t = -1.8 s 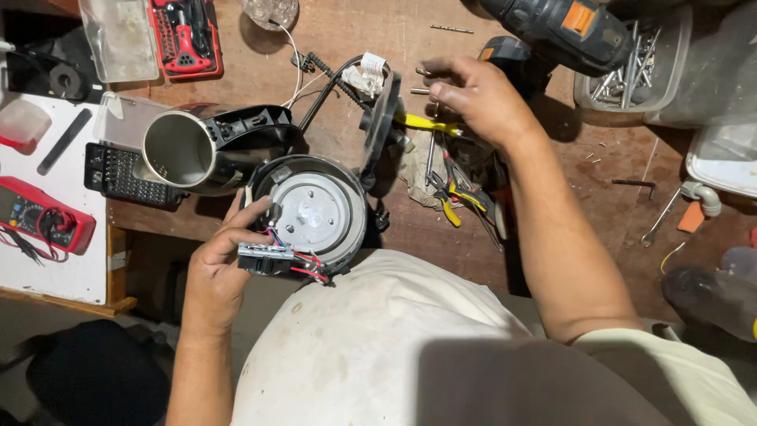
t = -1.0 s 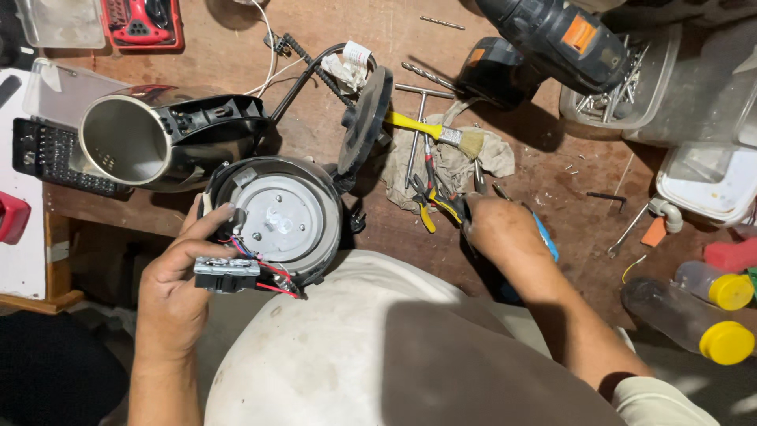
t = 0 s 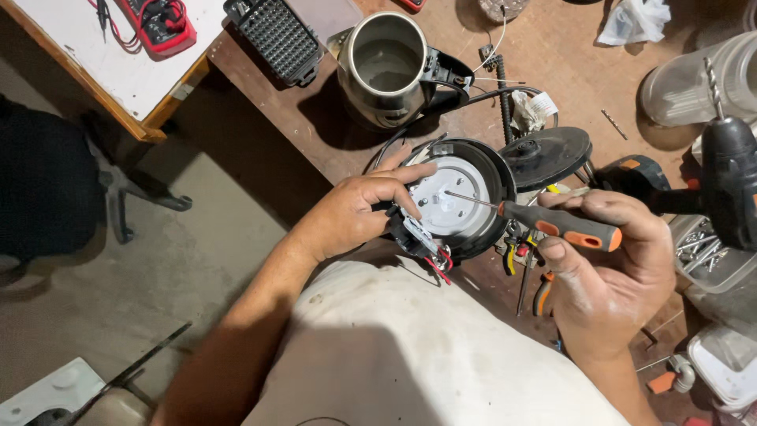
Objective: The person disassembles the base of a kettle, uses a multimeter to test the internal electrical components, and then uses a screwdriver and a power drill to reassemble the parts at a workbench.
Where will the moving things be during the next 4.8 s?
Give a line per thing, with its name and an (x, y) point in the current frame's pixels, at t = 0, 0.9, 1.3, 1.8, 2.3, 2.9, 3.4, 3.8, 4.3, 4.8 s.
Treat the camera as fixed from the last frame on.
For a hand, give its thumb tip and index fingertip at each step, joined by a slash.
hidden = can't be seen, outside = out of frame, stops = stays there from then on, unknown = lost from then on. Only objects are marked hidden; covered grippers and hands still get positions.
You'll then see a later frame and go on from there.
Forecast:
black kettle with open bottom: (455, 199) (448, 196) (448, 194) (448, 193) (440, 194) stops
kettle connector with wires: (413, 234) (413, 242) (413, 241) (408, 240) (389, 250) stops
gray and orange screwdriver: (550, 221) (456, 216) (454, 218) (514, 224) (442, 229) (442, 228) (437, 228) stops
left hand: (376, 232)/(414, 230) (381, 239)/(414, 236) (378, 238)/(412, 235) (364, 233)/(406, 236) (397, 210)/(393, 212) (398, 212)/(393, 217) (414, 215)/(404, 221) (426, 208)/(409, 210) (409, 212)/(394, 207) (409, 212)/(394, 208)
right hand: (552, 250)/(600, 218) (463, 247)/(483, 219) (459, 248)/(473, 221) (516, 248)/(554, 217) (435, 253)/(439, 231) (424, 254)/(439, 226) (422, 251)/(439, 230) (427, 251)/(438, 229) (418, 258)/(435, 227) (420, 254)/(435, 226)

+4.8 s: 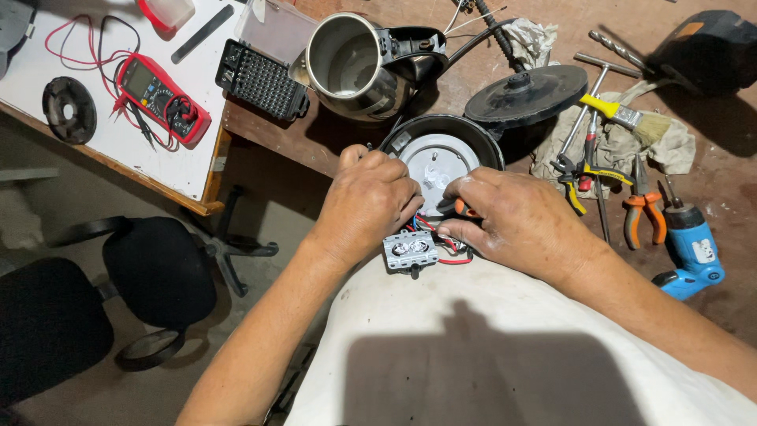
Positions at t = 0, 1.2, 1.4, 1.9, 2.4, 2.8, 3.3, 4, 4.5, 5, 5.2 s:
black kettle with open bottom: (442, 174) (441, 172) (441, 172) (443, 172) (442, 172) (445, 171) (444, 170) (459, 165) (463, 165) stops
kettle connector with wires: (410, 251) (408, 248) (409, 248) (410, 246) (410, 245) (410, 243) (415, 240) (434, 233) (438, 231) (435, 226) (449, 221)
gray and orange screwdriver: (454, 206) (455, 204) (455, 204) (455, 204) (456, 203) (456, 203) (473, 193) (446, 212) (441, 212) (444, 210) (455, 201)
left hand: (425, 200)/(410, 202) (422, 207)/(412, 200) (422, 206)/(415, 199) (424, 203)/(417, 199) (422, 204)/(417, 197) (420, 204)/(419, 197) (426, 204)/(422, 193) (419, 188)/(418, 194) (417, 190)/(419, 191) (422, 195)/(428, 189) (434, 199)/(439, 200)
right hand: (448, 238)/(454, 204) (451, 230)/(454, 203) (451, 229)/(454, 203) (454, 228)/(454, 201) (452, 227)/(455, 201) (453, 228)/(455, 200) (471, 214)/(463, 184) (450, 247)/(450, 219) (446, 239)/(440, 215) (429, 229)/(473, 215) (502, 234)/(473, 179)

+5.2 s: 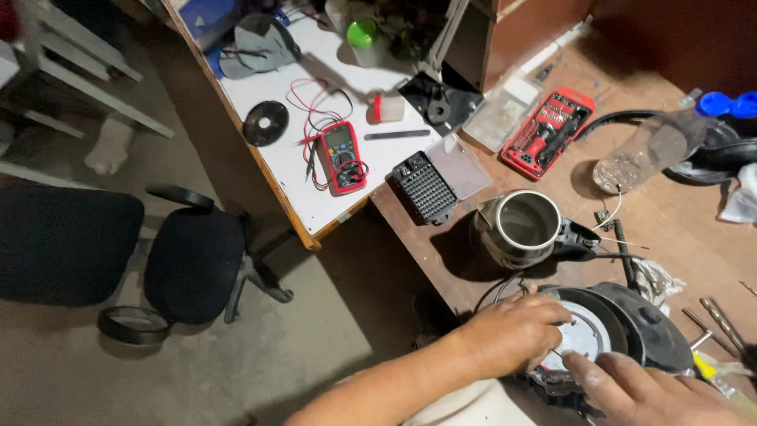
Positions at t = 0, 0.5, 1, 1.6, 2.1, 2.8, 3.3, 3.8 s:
black kettle with open bottom: (574, 337) (576, 338) (566, 329) (557, 324) (554, 336) (570, 338) stops
kettle connector with wires: (554, 382) (556, 383) (526, 374) (523, 367) (521, 363) (555, 346) (573, 335) (573, 335)
gray and orange screwdriver: (584, 371) (586, 363) hidden hidden (748, 416) outside hidden hidden
thick drill bit: (721, 323) (721, 323) (721, 323) (721, 323) (721, 323) (721, 323) (740, 292) (753, 272)
left hand: (544, 355)/(547, 358) (546, 356)/(547, 356) (540, 357)/(550, 354) (543, 352)/(536, 351) (542, 354)/(553, 341) (531, 323)/(561, 332) (530, 330)/(573, 320) (510, 297)/(538, 292)
right hand: (593, 422)/(582, 357) (591, 392)/(618, 374) (580, 402)/(591, 383) (569, 387)/(617, 384) (742, 425)/(755, 412) outside (743, 309)/(755, 308) (745, 291)/(739, 299)

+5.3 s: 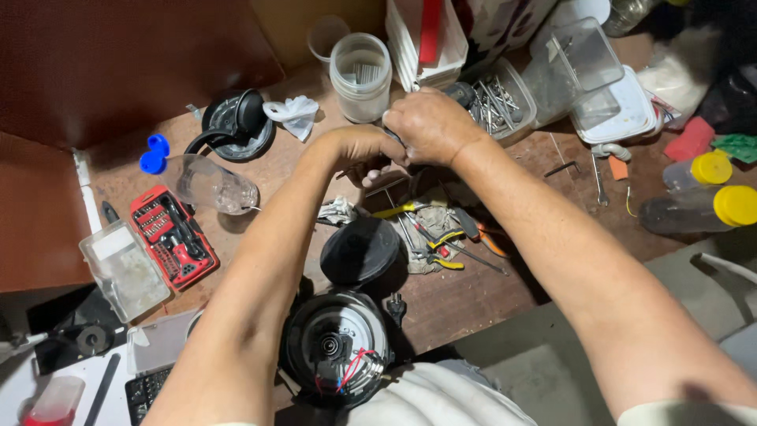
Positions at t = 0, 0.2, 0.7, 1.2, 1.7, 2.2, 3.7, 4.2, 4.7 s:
black and orange cordless drill: (440, 109) (433, 125) (426, 122) (394, 139) stops
left hand: (409, 168)/(393, 171) (410, 157)/(394, 179) (375, 149)/(365, 169) (459, 220)/(435, 213) (539, 251)/(515, 233) (488, 222)/(462, 208) (455, 284)/(445, 272) (476, 351)/(466, 328) (484, 351)/(477, 322)
right hand: (398, 155)/(398, 137) (397, 159)/(398, 143) (397, 154)/(389, 129) (465, 226)/(468, 214) (491, 88)/(486, 85) (518, 101)/(507, 110) (424, 204)/(419, 192) (479, 256)/(465, 236) (489, 280)/(485, 269)

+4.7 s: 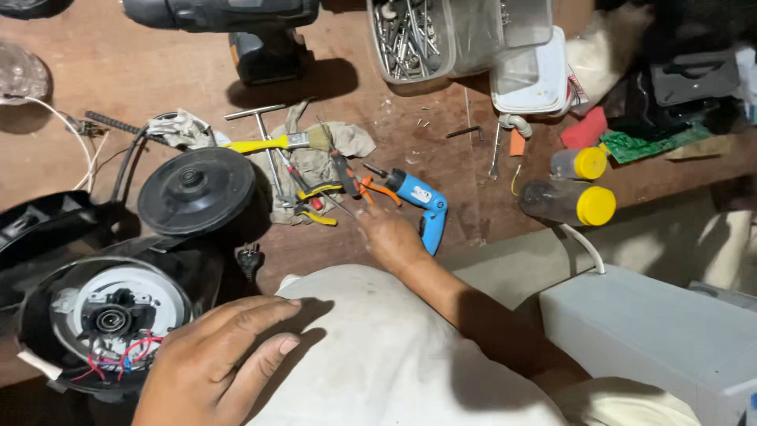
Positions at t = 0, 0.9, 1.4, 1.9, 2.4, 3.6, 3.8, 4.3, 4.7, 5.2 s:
black kettle with open bottom: (112, 314) (112, 314) (112, 314) (112, 314) (131, 308) stops
round black kettle power base: (196, 191) (196, 191) (196, 191) (196, 191) (213, 189) (166, 168) stops
blue electric screwdriver: (422, 198) (456, 181) (426, 189) stops
orange-handled pliers: (371, 189) (371, 189) (383, 182) (402, 190) stops
metal T-handle wrench: (269, 149) (269, 149) (269, 149) (269, 149) (269, 149) (269, 149) (269, 149) (269, 149) (291, 145) (258, 162)
dirty beige rag: (310, 168) (310, 168) (310, 168) (310, 168) (310, 168) (310, 168) (293, 172) (280, 190) stops
thin red-handled file: (317, 192) (317, 192) (317, 192) (302, 169) hidden (286, 177) stops
left hand: (291, 354)/(294, 316) (295, 345)/(294, 310) (261, 357)/(262, 321) (106, 388)/(97, 369) (168, 346)/(140, 339) (152, 348)/(136, 331) (149, 347)/(135, 331) (156, 345)/(142, 327) (146, 352)/(130, 333) (146, 350)/(130, 332)
right hand: (362, 236)/(360, 223) (429, 206)/(433, 194) (391, 208)/(403, 191) (309, 224)/(296, 192) (281, 212)/(255, 169) (282, 232)/(266, 195) (319, 211)/(302, 199) (290, 248)/(283, 234) (337, 180)/(339, 172) (341, 168)/(352, 168)

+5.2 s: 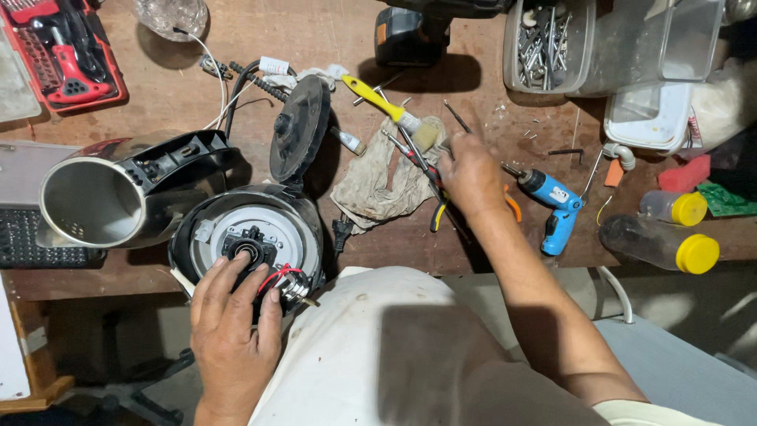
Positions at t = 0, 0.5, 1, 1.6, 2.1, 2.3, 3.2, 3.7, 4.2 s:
black kettle with open bottom: (248, 248) (249, 238) (268, 247) stops
black and orange cordless drill: (428, 19) (428, 19) (428, 19) outside outside outside outside outside outside
yellow paintbrush: (395, 112) (365, 122) stops
thin drill bit: (458, 117) (448, 94) (348, 41) outside outside outside outside outside outside
left hand: (272, 294)/(264, 274) (258, 295)/(251, 273) (335, 51)/(334, 53) outside outside outside outside outside outside
right hand: (444, 162)/(456, 164) (461, 119)/(473, 114) (368, 54)/(370, 7) (367, 8)/outside (374, 27)/outside outside (360, 32)/outside (378, 40)/outside (381, 29)/outside

